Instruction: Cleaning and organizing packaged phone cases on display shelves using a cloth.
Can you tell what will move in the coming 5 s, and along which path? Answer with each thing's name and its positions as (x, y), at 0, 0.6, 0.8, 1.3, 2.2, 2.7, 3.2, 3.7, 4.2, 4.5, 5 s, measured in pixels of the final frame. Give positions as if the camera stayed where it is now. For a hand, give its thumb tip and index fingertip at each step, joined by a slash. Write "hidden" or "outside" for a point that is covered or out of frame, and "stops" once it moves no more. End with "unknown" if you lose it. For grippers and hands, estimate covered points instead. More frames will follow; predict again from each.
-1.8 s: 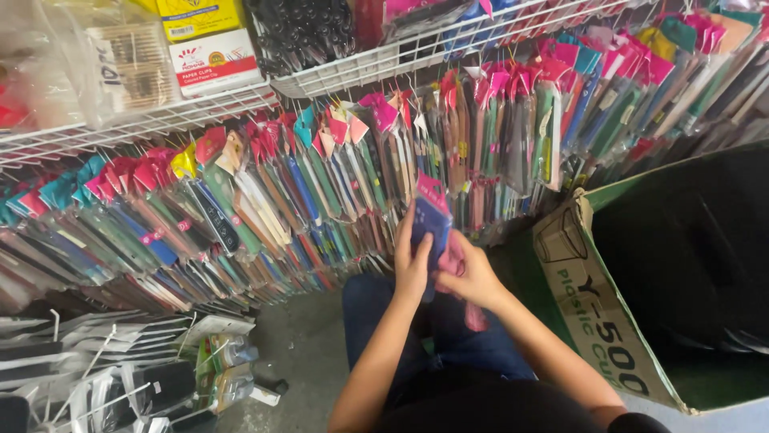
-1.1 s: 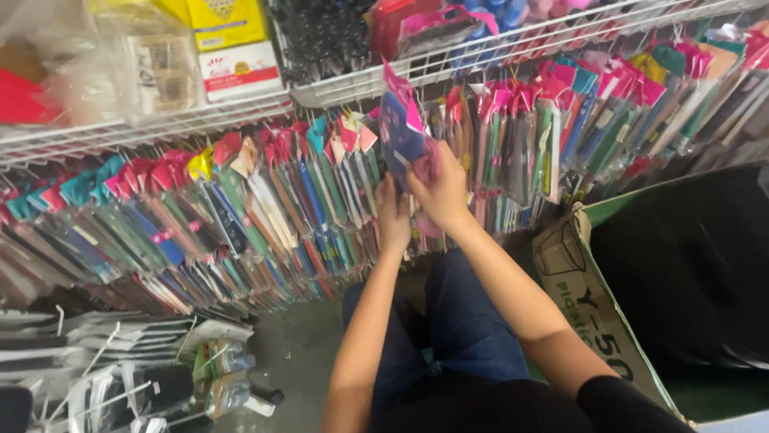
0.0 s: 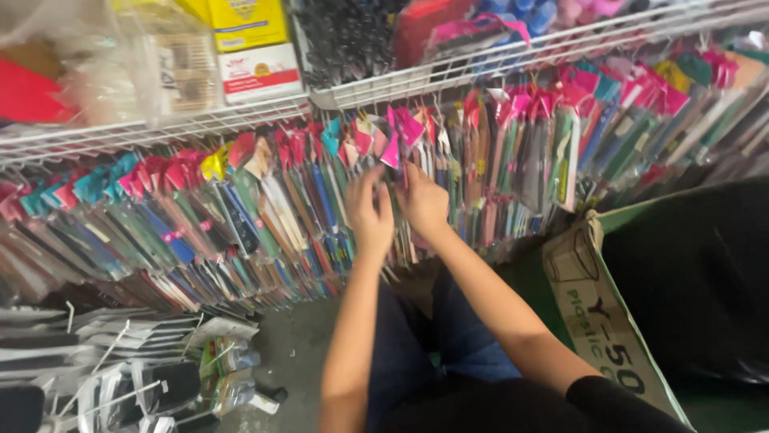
packaged blue phone case with pink header: (401, 150) (406, 128) (405, 128) (407, 128) (412, 133) (409, 134) (390, 139) (387, 144) (389, 129) (391, 129) (385, 127)
pink cleaning cloth: (406, 180) (407, 157) (406, 155) (409, 153) (422, 205) (425, 209) (414, 195) (420, 199) (425, 207) (423, 202) (421, 179)
left hand: (385, 184)/(386, 168) (380, 122)/(382, 115) (383, 118)/(382, 114) (379, 119)/(378, 120) (388, 118)/(382, 112) (384, 121)/(382, 118) (380, 134)/(387, 126) (381, 140)/(390, 126) (381, 131)/(378, 112) (379, 132)/(381, 118) (381, 134)/(379, 120)
right hand: (397, 188)/(406, 169) (400, 154)/(410, 147) (400, 153)/(408, 147) (402, 154)/(410, 144) (400, 158)/(409, 141) (391, 148)/(410, 142) (399, 141)/(404, 126) (399, 142)/(394, 121) (395, 157)/(386, 138) (394, 149)/(392, 137) (394, 126)/(393, 116)

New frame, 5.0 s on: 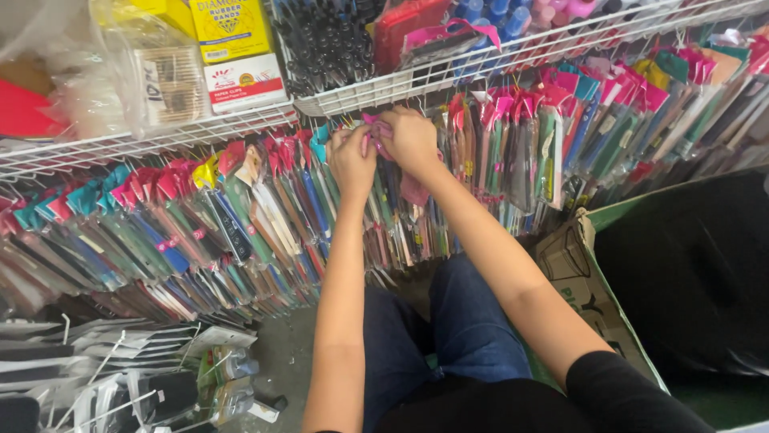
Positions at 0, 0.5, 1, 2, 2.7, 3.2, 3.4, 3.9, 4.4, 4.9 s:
packaged blue phone case with pink header: (374, 137) (376, 136) (379, 140) (376, 136) (408, 152) stops
pink cleaning cloth: (412, 186) (410, 180) (407, 175) (394, 168) (509, 240) (470, 279) (479, 251) (520, 209) (424, 277) (461, 256)
packaged black phone case with pink header: (445, 48) (445, 48) (445, 48) (445, 48) (445, 48) (449, 29) (439, 13) (436, 193) (408, 212) (333, 233)
left hand: (371, 144)/(369, 130) (371, 141)/(370, 125) (372, 139)/(375, 125) (370, 140)/(372, 119) (402, 135)/(405, 122) (430, 53)/(421, 35) (421, 25)/(405, 4) (415, 190)/(393, 175) (387, 210)/(400, 203) (269, 239)/(308, 166)
right hand: (384, 136)/(383, 126) (383, 133)/(385, 123) (382, 126)/(387, 117) (377, 117)/(385, 119) (516, 210)/(507, 212) (492, 268)/(477, 245) (489, 259)/(486, 227) (512, 229)/(548, 199) (425, 313)/(417, 278) (448, 263)/(451, 222)

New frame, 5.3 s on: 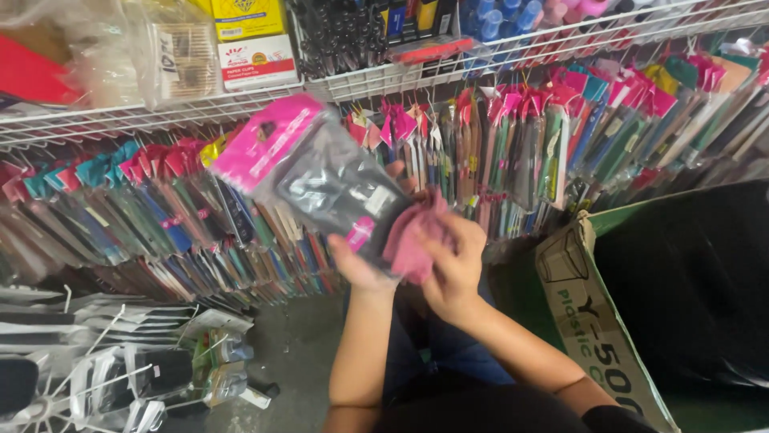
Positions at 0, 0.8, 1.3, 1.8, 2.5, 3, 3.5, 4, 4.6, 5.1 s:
pink cleaning cloth: (416, 238) (420, 214) (469, 188) (443, 196) (447, 225) (459, 217) (483, 206) (447, 262) (404, 307) (393, 274)
packaged black phone case with pink header: (327, 186) (395, 148) (484, 154) (451, 148) (423, 182) (430, 193) (439, 200) (444, 204) (437, 204) (426, 188)
left hand: (321, 236)/(372, 159) (366, 183)/(425, 159) (428, 207)/(476, 239) (412, 211)/(452, 208) (437, 252)/(449, 183) (460, 240)/(467, 174) (461, 257)/(466, 187) (437, 203)/(458, 189) (429, 180)/(452, 182) (408, 171)/(436, 177)
right hand: (411, 265)/(409, 239) (438, 229)/(418, 201) (458, 239)/(471, 177) (443, 228)/(450, 169) (465, 216)/(454, 200) (429, 255)/(456, 183) (470, 218)/(471, 176) (441, 254)/(439, 245) (418, 294)/(415, 288) (409, 272)/(405, 267)

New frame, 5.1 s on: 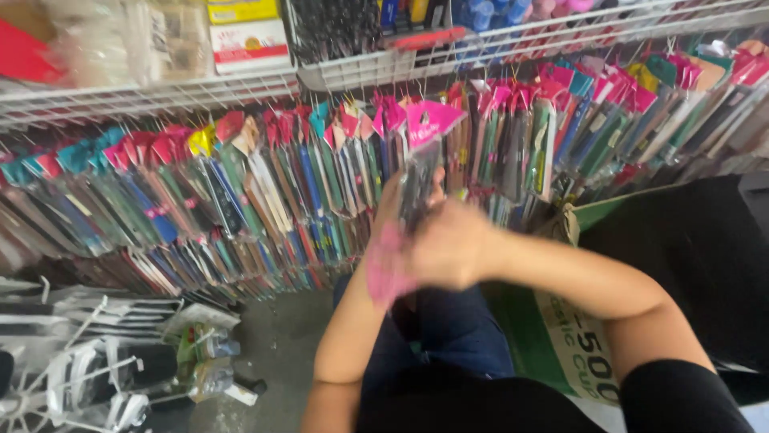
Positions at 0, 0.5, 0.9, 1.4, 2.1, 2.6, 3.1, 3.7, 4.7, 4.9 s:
pink cleaning cloth: (388, 262) (428, 214) (488, 243) (484, 262) (445, 278) (446, 225) (416, 246) (413, 236) (466, 209) (482, 192)
packaged black phone case with pink header: (419, 180) (429, 220) (420, 190) (398, 200) (403, 197) (386, 202) (399, 201) (426, 186) (437, 222) (419, 229)
left hand: (403, 161)/(431, 168) (423, 166)/(438, 150) (399, 181)/(387, 161) (372, 201)/(379, 160) (392, 241)/(418, 168) (360, 245)/(407, 165) (370, 265)/(433, 172) (410, 244)/(450, 173) (458, 252)/(446, 214) (421, 234)/(412, 210)
right hand: (404, 261)/(400, 256) (438, 228)/(421, 203) (505, 219)/(487, 201) (479, 276)/(483, 242) (454, 269)/(443, 251) (451, 241)/(451, 200) (421, 269)/(407, 233) (421, 255)/(402, 211) (495, 155)/(478, 142) (502, 133)/(481, 149)

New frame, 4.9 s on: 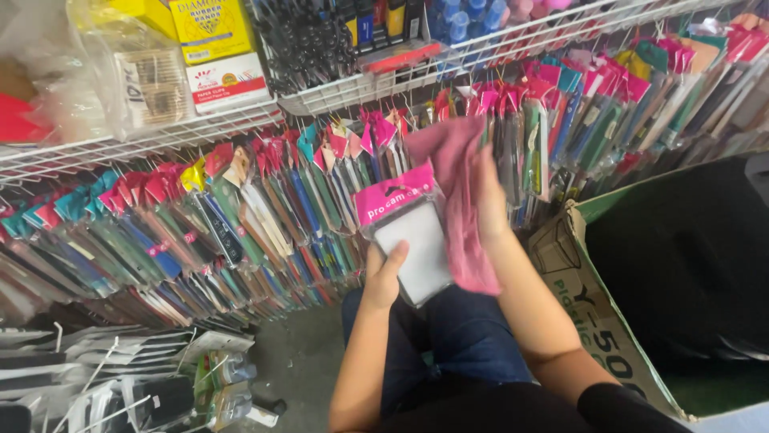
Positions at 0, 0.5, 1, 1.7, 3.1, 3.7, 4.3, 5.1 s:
pink cleaning cloth: (463, 198) (462, 270) (460, 260) (431, 277) (473, 225) (521, 203) (447, 299) (416, 312)
packaged black phone case with pink header: (408, 241) (407, 243) (481, 197) (467, 209) (422, 256) (447, 253) (431, 185) (488, 237)
left hand: (410, 245)/(400, 223) (407, 238)/(406, 230) (408, 294)/(401, 232) (390, 275)/(407, 275) (418, 314)/(417, 297) (426, 305)/(426, 290) (422, 246)/(409, 234) (394, 254)/(414, 253)
right hand: (472, 141)/(458, 156) (454, 281)/(449, 245) (470, 234)/(476, 249) (435, 270)/(446, 245) (471, 208)/(484, 185) (481, 201)/(496, 176) (433, 285)/(436, 249) (423, 288)/(438, 259)

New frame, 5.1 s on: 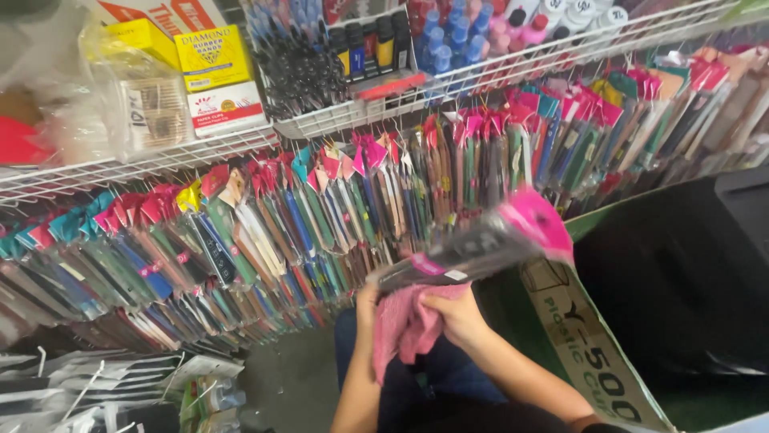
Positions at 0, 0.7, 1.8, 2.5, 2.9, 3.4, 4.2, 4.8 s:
pink cleaning cloth: (406, 322) (433, 308) (438, 286) (439, 257) (429, 261) (428, 259) (445, 307) (417, 295)
packaged black phone case with pink header: (475, 247) (447, 217) (401, 205) (424, 221) (404, 214) (404, 216) (394, 219) (384, 214)
left hand: (383, 264)/(403, 263) (421, 306)/(420, 284) (404, 265)/(410, 272) (421, 306)/(414, 286) (417, 290)/(408, 269) (418, 291)/(406, 268) (413, 285)/(406, 272) (417, 283)/(401, 266)
right hand: (413, 298)/(427, 269) (444, 270)/(448, 239) (411, 279)/(422, 248) (437, 253)/(445, 238) (440, 245)/(444, 231) (439, 247)/(439, 229) (419, 302)/(412, 253) (412, 302)/(420, 236)

